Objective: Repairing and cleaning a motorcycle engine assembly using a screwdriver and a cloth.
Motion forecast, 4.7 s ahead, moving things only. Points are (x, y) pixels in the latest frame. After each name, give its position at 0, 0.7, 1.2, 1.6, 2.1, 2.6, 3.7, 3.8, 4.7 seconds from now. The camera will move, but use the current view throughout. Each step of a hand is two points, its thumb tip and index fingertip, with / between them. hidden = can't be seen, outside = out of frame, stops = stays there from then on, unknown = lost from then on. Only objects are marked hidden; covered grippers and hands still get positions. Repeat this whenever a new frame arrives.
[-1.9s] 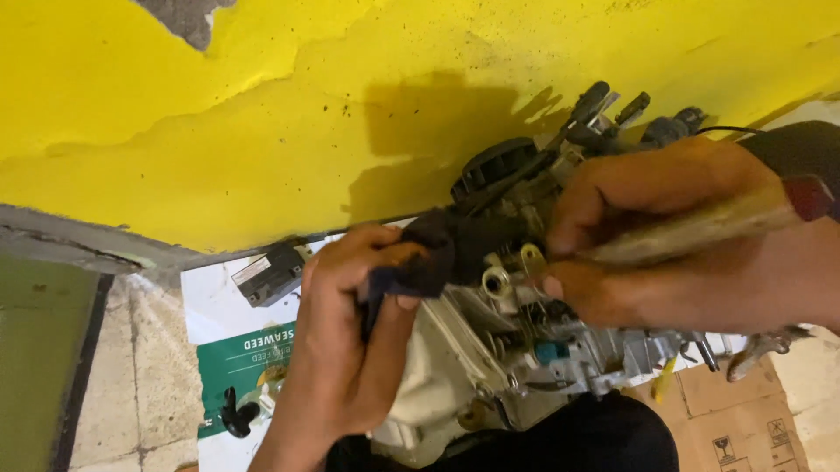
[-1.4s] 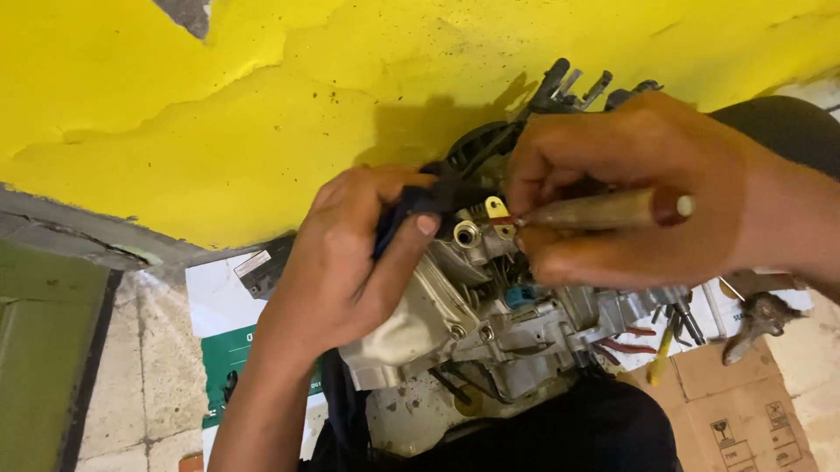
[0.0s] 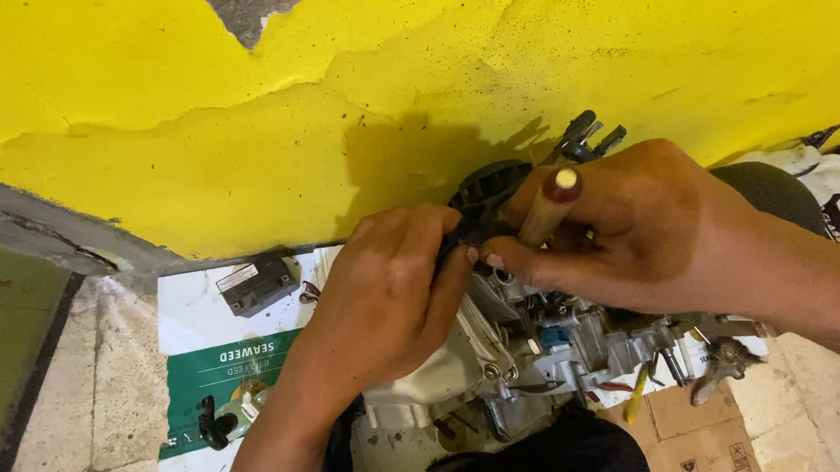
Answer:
clear-handled screwdriver with red cap: (541, 219) (544, 237) (556, 244) (658, 195) (553, 256) (575, 207) (482, 177) (487, 171) (677, 199)
dark blue cloth: (462, 236) (464, 235) (467, 235) (486, 268) (474, 261) (482, 278) (478, 290) (479, 292) (489, 248)
left hand: (468, 255)/(458, 241) (468, 252)/(456, 244) (469, 254)/(458, 244) (501, 300)/(504, 270) (499, 323)/(518, 289) (502, 327)/(494, 295) (502, 326)/(500, 285) (501, 329)/(496, 289) (467, 266)/(454, 246)
right hand: (502, 265)/(525, 258) (506, 271)/(515, 241) (504, 282)/(525, 270) (579, 245)/(582, 225) (516, 285)/(518, 259) (527, 260)/(545, 262) (468, 225)/(514, 231) (471, 221)/(516, 227) (586, 244)/(587, 213)

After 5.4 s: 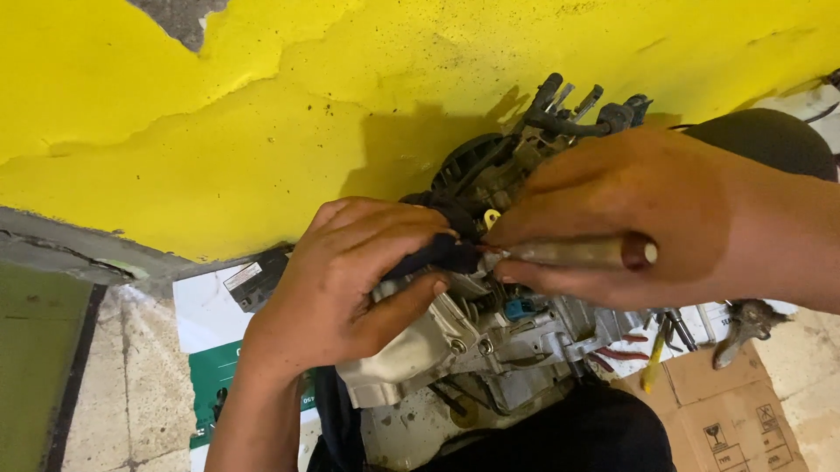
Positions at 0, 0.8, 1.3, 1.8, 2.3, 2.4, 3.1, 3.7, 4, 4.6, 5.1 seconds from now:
clear-handled screwdriver with red cap: (558, 252) (636, 235) (604, 204) (517, 240) (514, 247) (513, 244) (514, 233) (516, 222) (521, 231) (500, 237) (488, 245)
dark blue cloth: (440, 249) (447, 243) (445, 236) (450, 238) (453, 243) (450, 243) (453, 246) (438, 229) (455, 248) (452, 240) (446, 242)
left hand: (445, 283)/(450, 237) (442, 269)/(451, 242) (435, 245)/(439, 249) (443, 282)/(466, 264) (445, 287)/(457, 266) (447, 285)/(456, 265) (448, 286)/(451, 272) (431, 252)/(444, 229) (445, 274)/(465, 250) (438, 284)/(468, 272) (435, 284)/(465, 271)
right hand: (521, 282)/(485, 249) (568, 296)/(559, 275) (601, 264)/(550, 217) (563, 289)/(527, 224) (545, 276)/(543, 239) (542, 270)/(546, 246) (638, 129)/(670, 135) (557, 216)/(604, 217) (561, 238)/(606, 224) (563, 263)/(554, 221) (566, 297)/(507, 241)

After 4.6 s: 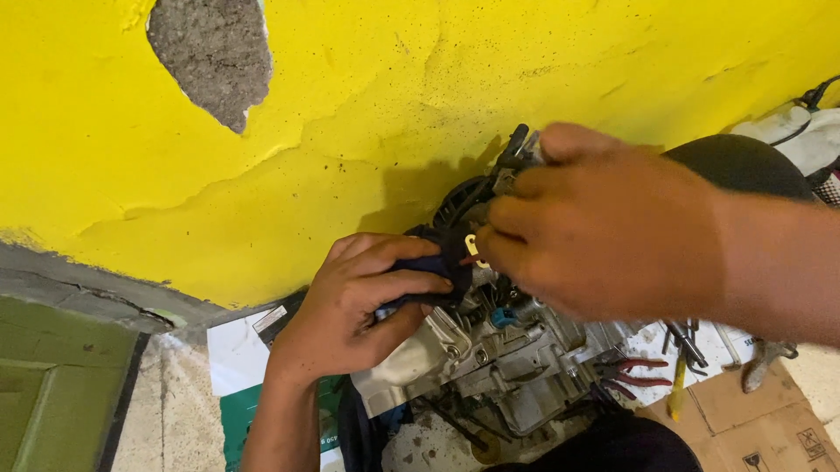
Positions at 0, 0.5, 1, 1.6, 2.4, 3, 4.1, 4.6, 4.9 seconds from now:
clear-handled screwdriver with red cap: (472, 260) (467, 269) (468, 264) (468, 258) (466, 261) (465, 264) (460, 232) (480, 217) hidden
dark blue cloth: (433, 265) (428, 267) (387, 306) (430, 269) (421, 294) (432, 268) (440, 241) (443, 235) (431, 265)
left hand: (425, 302)/(447, 290) (422, 302)/(445, 289) (420, 304)/(438, 295) (424, 301)/(443, 289) (426, 303)/(443, 290) (423, 299)/(442, 287) (430, 216)/(436, 224) (430, 221)/(433, 212) (434, 273)/(455, 241)
right hand: (525, 278)/(514, 243) (537, 309)/(481, 264) (462, 288)/(474, 279) (477, 264)/(475, 260) (442, 272)/(469, 256) (502, 278)/(495, 256) (458, 221)/(481, 227) (482, 204)/(494, 208) (497, 237)/(528, 239)

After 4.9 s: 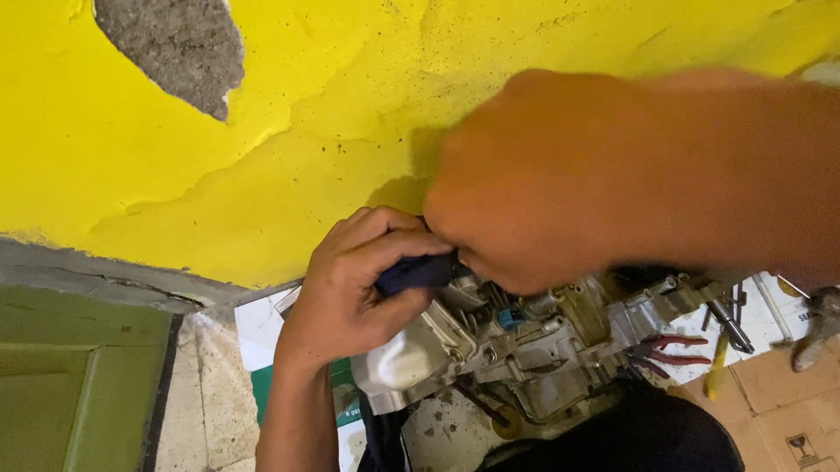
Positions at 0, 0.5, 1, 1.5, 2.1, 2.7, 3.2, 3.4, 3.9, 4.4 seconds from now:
clear-handled screwdriver with red cap: hidden hidden hidden (523, 308) (392, 230) (372, 215) (450, 311) (482, 351) (424, 179) (460, 151)
dark blue cloth: (420, 271) (411, 275) (398, 280) (410, 278) (396, 282) (395, 280) (421, 277) (408, 277) (411, 275) (415, 250)
left hand: (425, 279)/(446, 245) (414, 287)/(438, 255) (429, 285)/(438, 268) (429, 285)/(441, 259) (412, 290)/(423, 266) (416, 290)/(416, 265) (427, 297)/(440, 259) (423, 298)/(439, 253) (427, 293)/(431, 257) (417, 254)/(412, 251)
right hand: (490, 244)/(528, 243) (517, 284)/(524, 288) (477, 319)/(475, 278) (496, 336)/(469, 314) (394, 272)/(397, 233) (389, 264)/(371, 215) (483, 363)/(487, 353) (460, 329)/(459, 333) (398, 199)/(417, 177) (429, 159)/(441, 141)

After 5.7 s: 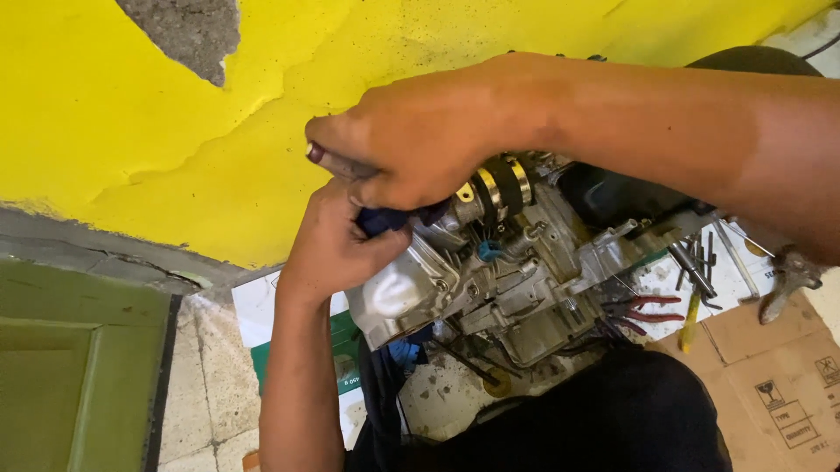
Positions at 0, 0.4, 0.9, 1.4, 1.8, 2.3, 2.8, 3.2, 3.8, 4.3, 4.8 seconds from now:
clear-handled screwdriver with red cap: (346, 167) (348, 221) (406, 117) (455, 122) (439, 116) (414, 203) (497, 139) (410, 114) (420, 245) (516, 98) (514, 122)
dark blue cloth: (388, 219) (393, 216) (398, 212) (396, 213) (399, 204) (380, 214) (397, 208) (404, 204) (388, 213) (399, 181) (397, 177)
left hand: (395, 232)/(399, 213) (409, 231)/(403, 195) (402, 236)/(403, 210) (399, 227)/(419, 198) (413, 216)/(419, 198) (397, 221)/(417, 197) (412, 216)/(416, 200) (415, 216)/(422, 195) (411, 224)/(423, 201) (387, 179)/(386, 176) (369, 197)/(384, 207)
right hand: (361, 197)/(361, 175) (388, 239)/(367, 225) (379, 130)/(401, 116) (420, 111)/(431, 125) (407, 126)/(447, 154) (407, 231)/(403, 199) (467, 168)/(462, 179) (383, 125)/(424, 157) (428, 253)/(414, 216) (497, 113)/(477, 99) (506, 140)/(490, 114)

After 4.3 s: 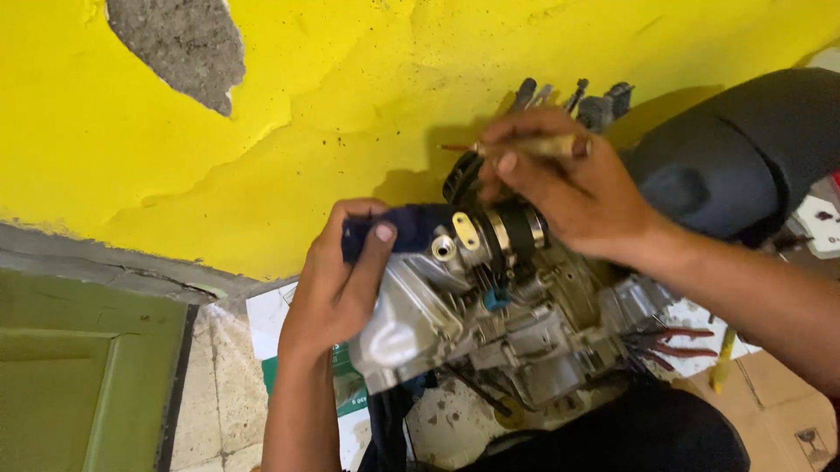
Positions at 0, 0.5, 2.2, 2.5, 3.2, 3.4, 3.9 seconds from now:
clear-handled screwdriver with red cap: (525, 147) (524, 170) hidden hidden (438, 243) (442, 256) (463, 278)
dark blue cloth: (399, 228) (395, 227) (380, 221) stops
left hand: (386, 228)/(387, 221) (363, 253)/(381, 258) (361, 265)/(360, 245) (359, 270)/(362, 245) (362, 273)/(363, 246) (361, 269)/(363, 246) (358, 266)/(364, 246)
right hand: (504, 164)/(484, 146) (514, 189)/(498, 160) unknown

